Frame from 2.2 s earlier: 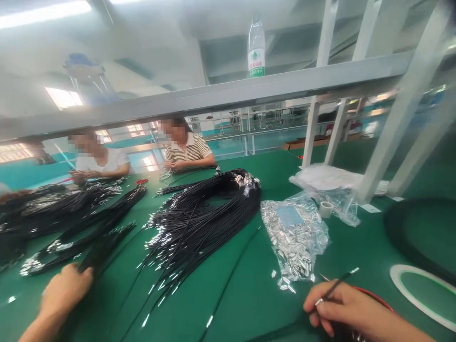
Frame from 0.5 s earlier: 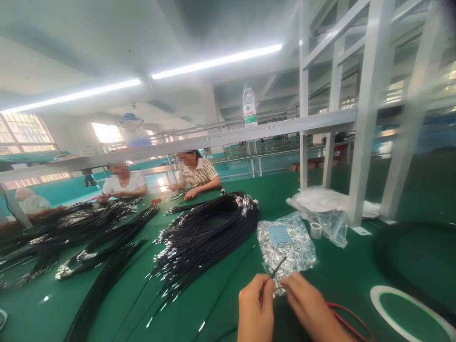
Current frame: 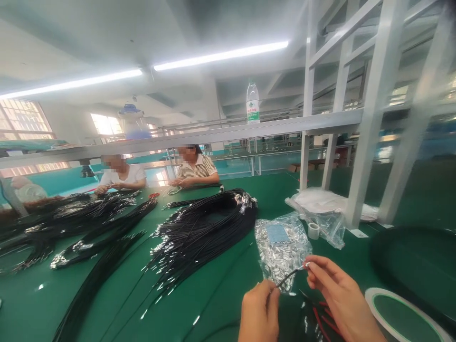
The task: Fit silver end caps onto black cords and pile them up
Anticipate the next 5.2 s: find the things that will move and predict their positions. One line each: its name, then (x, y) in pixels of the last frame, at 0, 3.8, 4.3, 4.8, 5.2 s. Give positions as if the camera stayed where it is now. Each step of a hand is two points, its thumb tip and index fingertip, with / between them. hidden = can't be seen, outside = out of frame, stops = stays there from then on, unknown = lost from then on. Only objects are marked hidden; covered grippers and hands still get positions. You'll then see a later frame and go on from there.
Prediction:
black cord: (274, 288) outside hidden hidden hidden
black cord: hidden hidden hidden outside (286, 295)
silver end cap: hidden hidden hidden (294, 287) (302, 275)
left hand: (274, 287)/(280, 304) outside outside outside (280, 300)/(289, 319)

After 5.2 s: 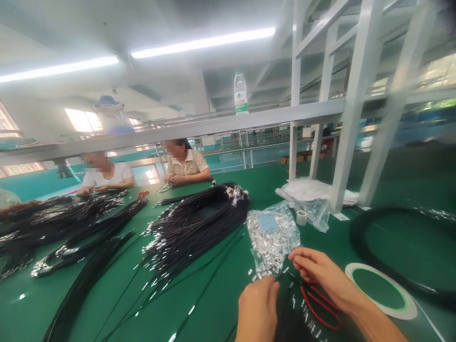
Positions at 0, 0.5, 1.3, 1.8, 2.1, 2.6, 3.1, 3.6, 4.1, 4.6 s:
black cord: (276, 279) (275, 285) (237, 301) (253, 296) (258, 299) (253, 304) (254, 307) stops
silver end cap: (291, 260) (283, 277) (250, 264) (249, 275) hidden hidden hidden hidden hidden hidden
left hand: (271, 284)/(279, 300) (274, 290)/(281, 300) (247, 262)/(254, 269) (264, 276)/(273, 291) (268, 283)/(278, 300) (270, 287)/(278, 299) (270, 288)/(279, 300) (271, 290)/(277, 299) (271, 290)/(278, 300) (272, 294)/(280, 301)
right hand: (292, 257)/(292, 263) (283, 277)/(283, 283) (278, 271)/(279, 273) (285, 264)/(280, 263) (286, 265)/(281, 268) (285, 274)/(283, 280) (285, 272)/(283, 272) (285, 279)/(286, 280) (284, 271)/(285, 271) (286, 263)/(287, 260)

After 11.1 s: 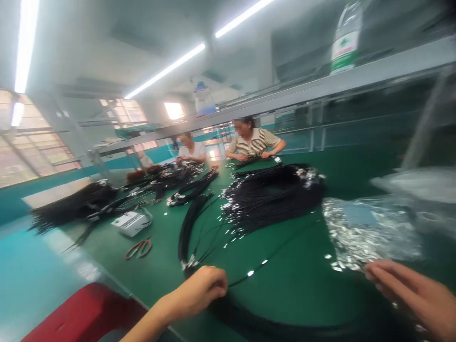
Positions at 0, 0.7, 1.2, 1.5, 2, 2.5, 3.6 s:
black cord: (217, 283) (279, 249) (347, 248) (351, 258) (354, 262) (353, 264) (322, 249)
silver end cap: hidden hidden (350, 257) (382, 245) (377, 252) (375, 252) hidden
left hand: (220, 292)/(222, 299) (272, 253)/(264, 266) (358, 251)/(364, 257) (352, 261)/(362, 269) (351, 266)/(365, 276) (350, 265)/(364, 279) (332, 241)/(342, 252)
right hand: (379, 270)/(369, 273) (346, 268)/(333, 265) (349, 253)/(350, 264) (390, 242)/(377, 243) (387, 246)/(377, 248) (381, 249)/(371, 251) (338, 254)/(340, 260)

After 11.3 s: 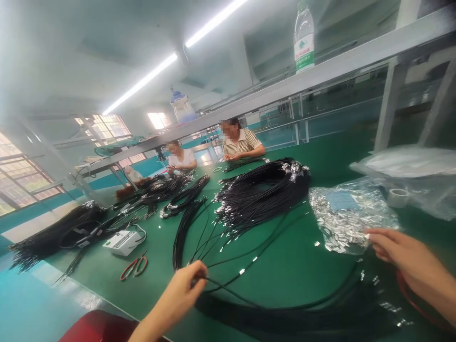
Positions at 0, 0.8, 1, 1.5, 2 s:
black cord: (224, 288) (331, 248) (331, 249) (328, 253) (312, 255)
silver end cap: hidden (361, 225) (357, 226) (344, 238) hidden
left hand: (204, 276)/(206, 281) (337, 250)/(346, 262) (334, 254)/(344, 264) (332, 256)/(343, 265) (329, 245)/(332, 237)

